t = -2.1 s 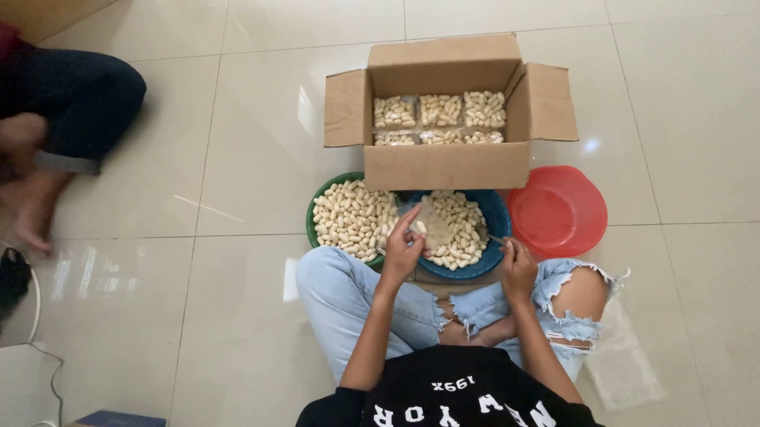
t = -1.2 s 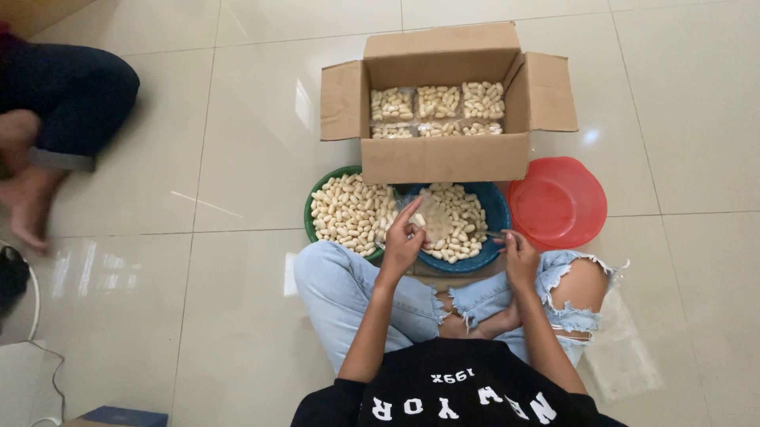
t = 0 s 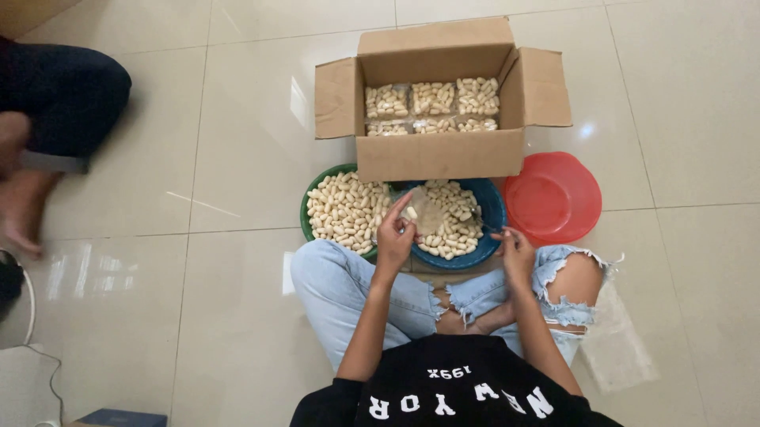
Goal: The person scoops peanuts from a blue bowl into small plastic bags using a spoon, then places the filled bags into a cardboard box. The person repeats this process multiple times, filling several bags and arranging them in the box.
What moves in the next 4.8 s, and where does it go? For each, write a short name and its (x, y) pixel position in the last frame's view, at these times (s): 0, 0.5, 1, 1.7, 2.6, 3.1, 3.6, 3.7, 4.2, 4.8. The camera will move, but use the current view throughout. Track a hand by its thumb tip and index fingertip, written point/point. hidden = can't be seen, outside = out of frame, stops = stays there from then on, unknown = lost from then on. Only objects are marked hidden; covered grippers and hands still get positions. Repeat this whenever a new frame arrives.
metal spoon: (487, 227) (481, 225) (492, 210) (491, 208) (479, 227) (476, 222) (510, 203) (508, 207) (491, 213) (495, 210)
left hand: (410, 224)/(409, 197) (408, 224)/(407, 191) (410, 221)/(408, 187) (429, 213)/(429, 181) (416, 211)/(413, 180) (413, 212)/(412, 181) (426, 215)/(425, 181) (430, 214)/(425, 181) (436, 217)/(434, 182) (435, 216)/(431, 181)
right hand: (507, 230)/(503, 226) (499, 230)/(493, 224) (527, 222)/(519, 217) (539, 220)/(527, 213) (502, 233)/(496, 228) (509, 230)/(500, 225) (554, 215)/(545, 209) (553, 217)/(541, 212) (535, 221)/(522, 214) (545, 220)/(532, 213)

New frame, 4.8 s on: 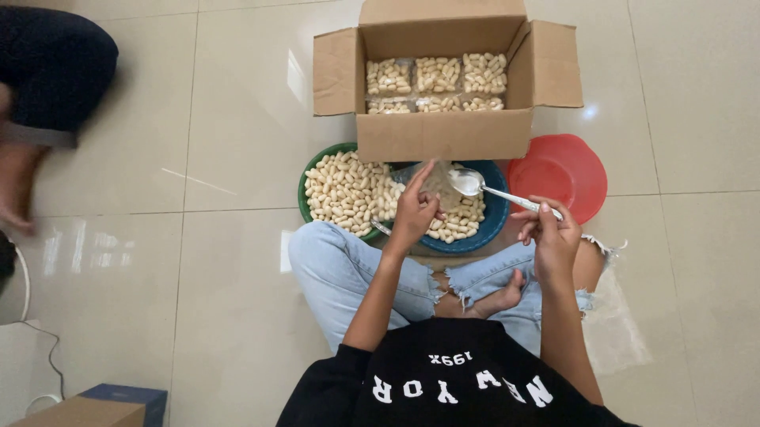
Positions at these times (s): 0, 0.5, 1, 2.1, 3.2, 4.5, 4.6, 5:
metal spoon: (496, 192) (493, 205) (485, 224) (493, 205) (489, 217) (488, 205) (487, 204) (479, 201)
left hand: (434, 197)/(432, 161) (423, 195)/(419, 159) (423, 198)/(418, 162) (418, 195)/(409, 160) stops
right hand: (547, 203)/(534, 195) (523, 216)/(516, 210) (499, 215)/(490, 210) (513, 215)/(507, 209) (506, 219)/(497, 215) (515, 218)/(508, 211) (511, 216)/(505, 210) (505, 212)/(497, 207)

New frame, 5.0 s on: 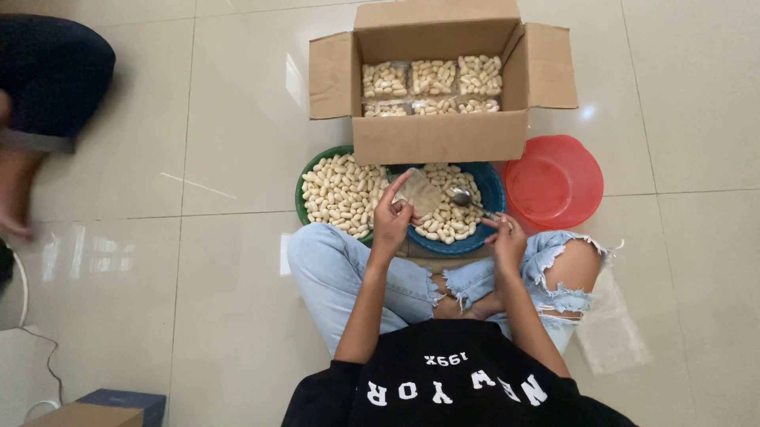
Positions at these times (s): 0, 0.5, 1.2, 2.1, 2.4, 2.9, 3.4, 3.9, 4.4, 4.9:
metal spoon: (477, 206) (473, 209) (472, 210) (477, 196) (503, 187) (495, 205) (476, 224) (478, 215) (475, 216) (485, 205)
small clear plastic bag: (417, 192) (418, 196) (418, 196) (420, 197) (426, 193) (410, 177) (410, 188) (414, 191) (430, 190) (423, 190)
left hand: (410, 201)/(405, 170) (412, 205)/(408, 174) (411, 205)/(405, 175) (426, 212)/(429, 169) (418, 206)/(421, 163) (393, 189)/(392, 144) (401, 202)/(402, 152) (402, 207)/(404, 160) (422, 207)/(426, 166) (419, 206)/(421, 165)
right hand: (504, 217)/(495, 212) (501, 218)/(493, 212) (503, 219)/(493, 213) (511, 212)/(499, 203) (545, 209)/(534, 197) (527, 218)/(518, 210) (495, 226)/(486, 221) (501, 224)/(493, 217) (504, 222)/(494, 217) (516, 213)/(506, 209)

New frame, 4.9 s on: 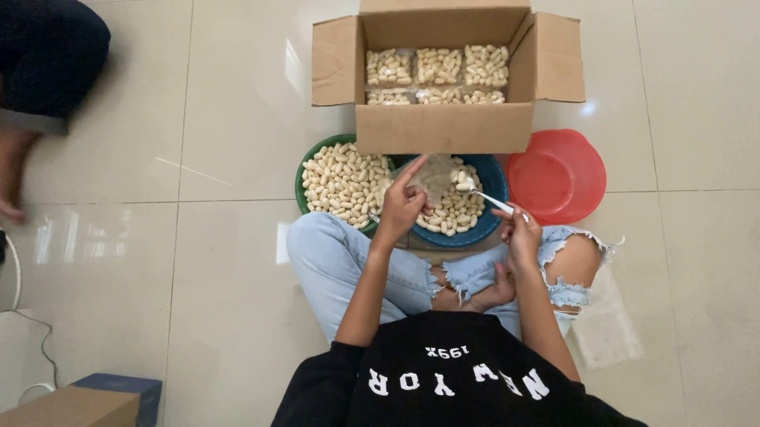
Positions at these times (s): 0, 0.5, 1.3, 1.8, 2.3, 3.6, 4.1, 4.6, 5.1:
metal spoon: (486, 197) (511, 181) (493, 189) (500, 182) (485, 202) (503, 192) (504, 192) (486, 198) (506, 182)
left hand: (420, 197)/(424, 155) (427, 195)/(429, 152) (436, 196)/(440, 157) (433, 196)/(435, 156) (426, 194)/(426, 154) (422, 195)/(422, 155) (431, 202)/(434, 159) stops
right hand: (517, 207)/(507, 202) (552, 195)/(542, 185) (535, 201)/(523, 191) (541, 201)/(529, 189) (504, 211)/(498, 204) (539, 205)/(529, 196) (550, 204)/(537, 194) (521, 207)/(508, 199) (555, 204)/(541, 191)

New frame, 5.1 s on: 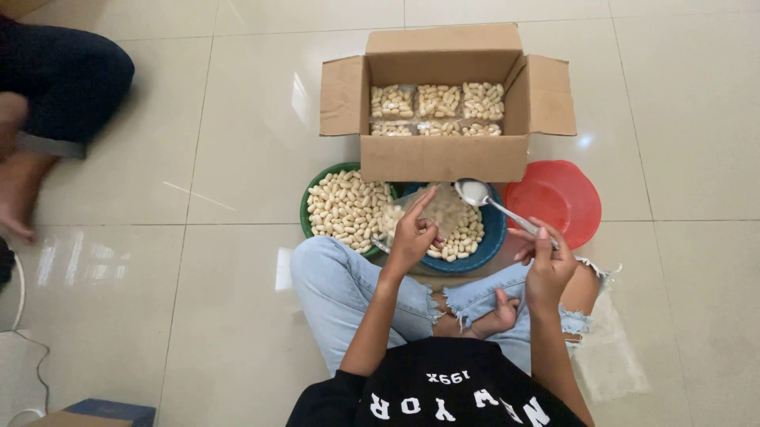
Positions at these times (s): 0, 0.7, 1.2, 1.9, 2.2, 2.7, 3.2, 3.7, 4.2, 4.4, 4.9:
metal spoon: (500, 208) (480, 224) (469, 239) (483, 228) (472, 235) (477, 228) (470, 236) (472, 234) (474, 235) (477, 233) (486, 228)
left hand: (433, 227)/(435, 188) (424, 221)/(421, 182) (424, 219)/(421, 182) (424, 220)/(422, 183) (422, 223)/(422, 183) (422, 225)/(423, 188) (417, 222)/(425, 192) (410, 220)/(417, 188) (404, 220)/(411, 189) (404, 221)/(413, 189) (411, 224)/(416, 191)
right hand: (546, 229)/(533, 216) (505, 232)/(496, 224) (491, 241)/(482, 237) (503, 240)/(496, 232) (491, 241)/(482, 234) (494, 241)/(488, 231) (494, 242)/(485, 235) (488, 244)/(482, 238) (501, 241)/(490, 236) (506, 242)/(496, 237) (513, 235)/(503, 231)

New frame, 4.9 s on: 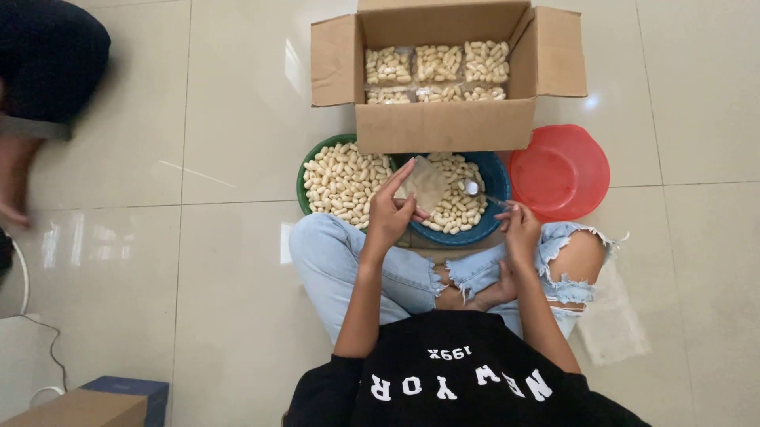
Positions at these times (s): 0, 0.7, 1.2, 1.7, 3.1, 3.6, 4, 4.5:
metal spoon: (488, 198) (471, 205) (501, 189) (506, 187) (481, 201) (476, 214) (470, 230) (470, 230)
small clear plastic bag: (422, 186) (422, 186) (424, 186) (425, 186) (432, 186) (460, 226) (478, 166) (466, 95)
left hand: (409, 197)/(414, 161) (411, 197)/(415, 163) (421, 193)/(426, 159) (436, 190)/(437, 156) (428, 196)/(428, 159) (444, 221)/(471, 187) (456, 217)/(444, 136) (483, 195)/(457, 123)
right hand: (516, 204)/(506, 200) (501, 211)/(491, 206) (540, 198)/(529, 191) (554, 195)/(542, 187) (499, 218)/(494, 211) (457, 246)/(464, 198) (471, 149)/(487, 153) (467, 188)/(490, 129)

